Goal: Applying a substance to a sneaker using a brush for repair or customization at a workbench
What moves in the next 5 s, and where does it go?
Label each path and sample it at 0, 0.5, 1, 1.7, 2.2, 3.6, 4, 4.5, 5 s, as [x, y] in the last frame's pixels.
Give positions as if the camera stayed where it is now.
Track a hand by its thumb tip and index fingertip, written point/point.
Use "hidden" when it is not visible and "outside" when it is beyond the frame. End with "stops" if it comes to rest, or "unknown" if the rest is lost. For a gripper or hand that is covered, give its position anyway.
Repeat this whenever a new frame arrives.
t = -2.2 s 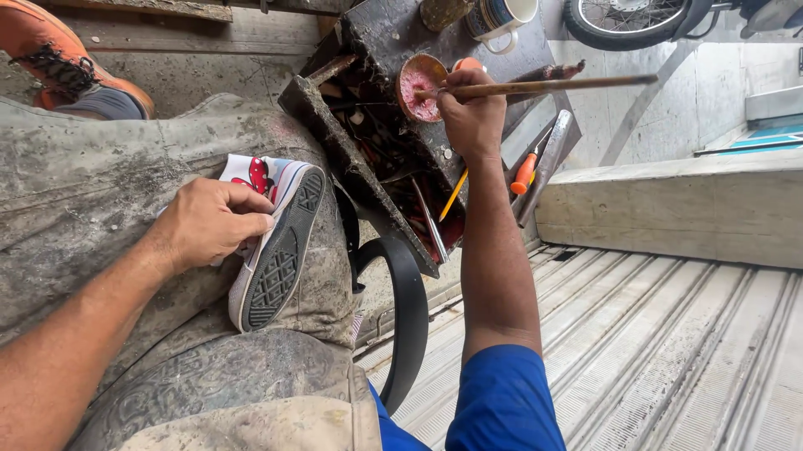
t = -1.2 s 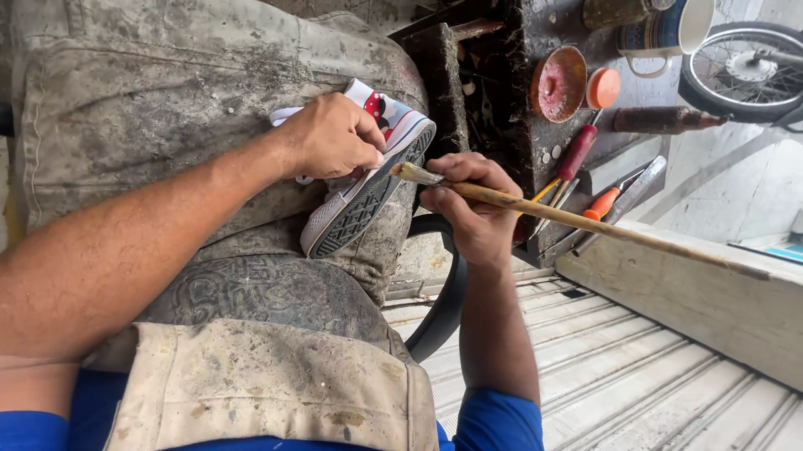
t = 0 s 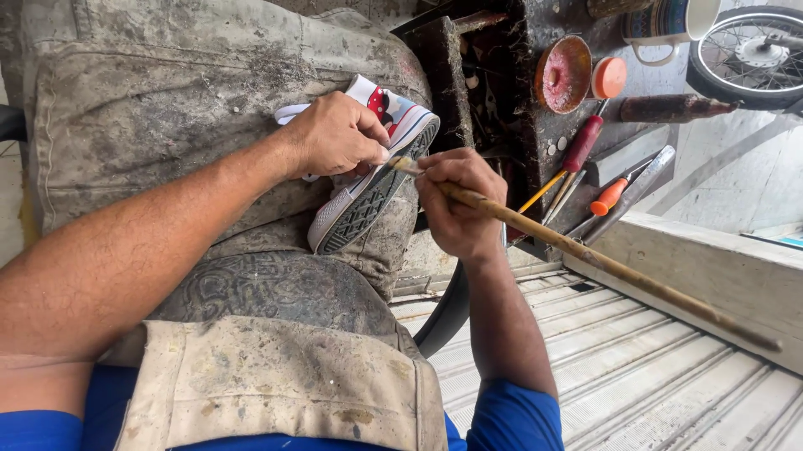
long wooden paintbrush: [580, 252] [550, 267] [529, 262] [549, 198] [533, 266] [655, 178] [566, 200] [552, 247] [553, 278]
right hand: [419, 173]/[428, 182] [393, 192]/[397, 202] [436, 158]/[448, 162] [440, 163]/[452, 161] [443, 161]/[442, 167] [622, 135]/[606, 148] [421, 189]/[433, 182] [385, 200]/[394, 201] [395, 217]/[403, 227]

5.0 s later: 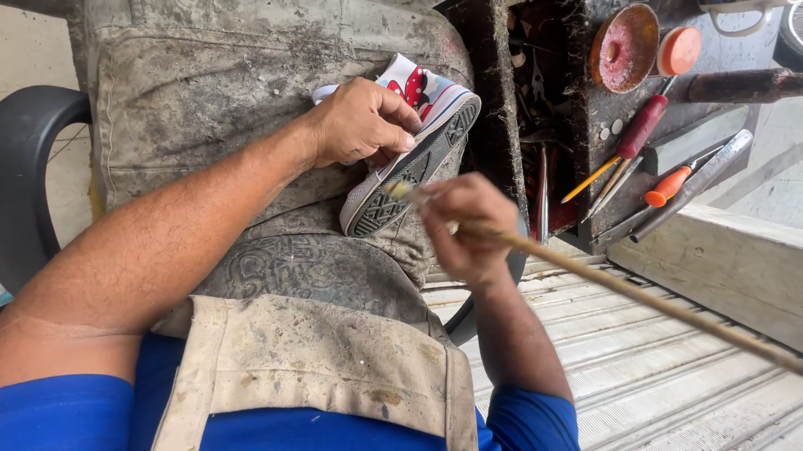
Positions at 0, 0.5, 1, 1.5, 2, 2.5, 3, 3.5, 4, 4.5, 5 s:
white Minnie Mouse sneaker: [409, 148] [406, 144] [406, 147] [403, 149] [405, 148] [407, 150] [416, 146] [418, 148] [416, 149] [424, 151] [439, 173]
long wooden paintbrush: [596, 276] [537, 308] [558, 292] [523, 259] [581, 258] [588, 237] [599, 260] [636, 251] [551, 337] [523, 92] [588, 120]
left hand: [412, 145]/[420, 136] [413, 151]/[419, 140] [418, 152]/[421, 141] [415, 154]/[422, 140] [412, 147]/[422, 140] [411, 149]/[419, 138] [423, 195]/[432, 145] [410, 218]/[426, 145] [415, 178]/[417, 157] [389, 249]/[432, 170] [401, 205]/[378, 88]
right hand: [426, 204]/[434, 215] [373, 220]/[379, 224] [387, 195]/[394, 197] [395, 196]/[403, 194] [417, 172]/[432, 171] [446, 174]/[454, 169] [477, 148]/[487, 152] [462, 173]/[473, 179] [393, 244]/[399, 248] [449, 168]/[466, 157] [471, 206]/[462, 160]

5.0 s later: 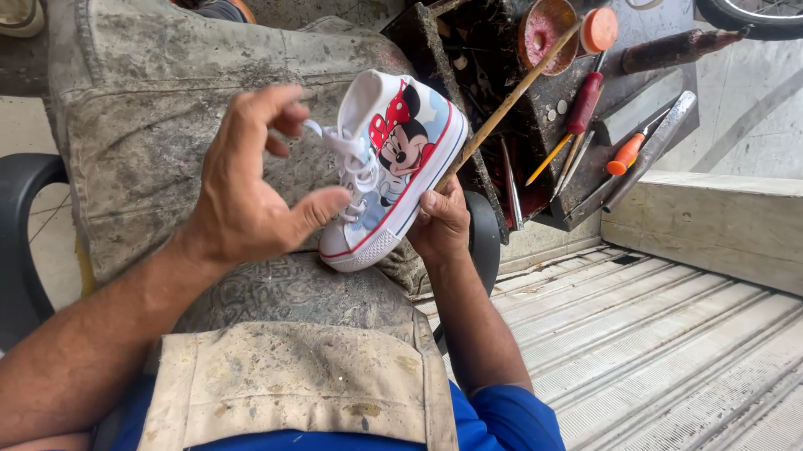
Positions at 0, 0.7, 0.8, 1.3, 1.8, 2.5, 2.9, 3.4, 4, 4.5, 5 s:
white Minnie Mouse sneaker: [390, 173] [245, 186] [224, 199] [229, 223] [287, 174] [295, 192] [294, 192] [302, 192] [300, 195] [295, 198] [294, 199]
long wooden paintbrush: [512, 100] [390, 99] [336, 95] [273, 119] [531, 86] [633, 198] [720, 176] [699, 49] [683, 77] [519, 204] [513, 216]
left hand: [341, 198]/[302, 98] [243, 251]/[204, 42] [249, 232]/[266, 76] [199, 271]/[184, 100] [295, 235]/[282, 163] [303, 169]/[309, 166] [309, 161]/[306, 153] [325, 169]/[319, 158] stops
right hand: [423, 197]/[412, 158] [294, 238]/[325, 177] [262, 250]/[291, 185] [311, 273]/[310, 193] [438, 121]/[440, 123] [567, 160]/[583, 154] [610, 113]/[617, 99] [584, 32]/[586, 31] [613, 40]/[616, 51] [372, 203]/[389, 189] [357, 182]/[369, 181]

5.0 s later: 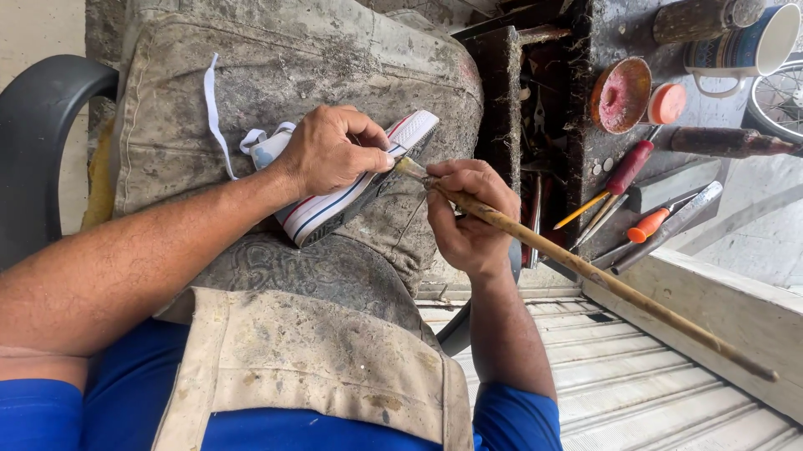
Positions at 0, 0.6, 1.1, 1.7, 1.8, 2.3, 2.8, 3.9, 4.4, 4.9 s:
white Minnie Mouse sneaker: [348, 183] [347, 184] [347, 182] [356, 178] stops
long wooden paintbrush: [581, 266] [565, 297] [540, 315] [513, 307] [507, 304] [480, 310] [513, 291] [495, 200] [547, 225] [552, 229]
left hand: [388, 163]/[388, 146] [386, 165]/[386, 148] [386, 163]/[386, 146] [381, 154]/[381, 144] [381, 153]/[380, 142] [377, 151]/[374, 140] [372, 148]/[372, 139] [372, 134]/[374, 141] stops
right hand: [430, 188]/[443, 191] [399, 217]/[411, 222] [395, 221]/[402, 226] [410, 207]/[409, 213] [424, 195]/[422, 204] [430, 187]/[426, 193] [422, 190]/[425, 193] [417, 181]/[419, 190] [464, 165]/[467, 171] [457, 162]/[459, 167]

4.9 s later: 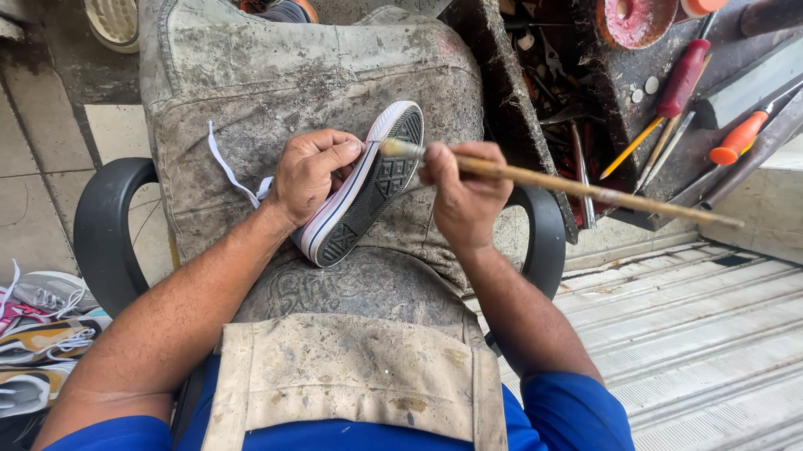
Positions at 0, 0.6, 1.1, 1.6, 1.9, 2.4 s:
long wooden paintbrush: [561, 185] [539, 195] [535, 193] [535, 196] [534, 160] [426, 87]
left hand: [357, 147]/[362, 149] [358, 144]/[364, 145] [354, 140]/[361, 146] [351, 137]/[358, 141] [329, 133]/[322, 116] [356, 186]/[366, 160]
right hand: [436, 146]/[441, 150] [413, 178]/[422, 181] [406, 175]/[416, 178] [400, 175]/[407, 181] [446, 177]/[454, 181] [392, 202]/[409, 186]

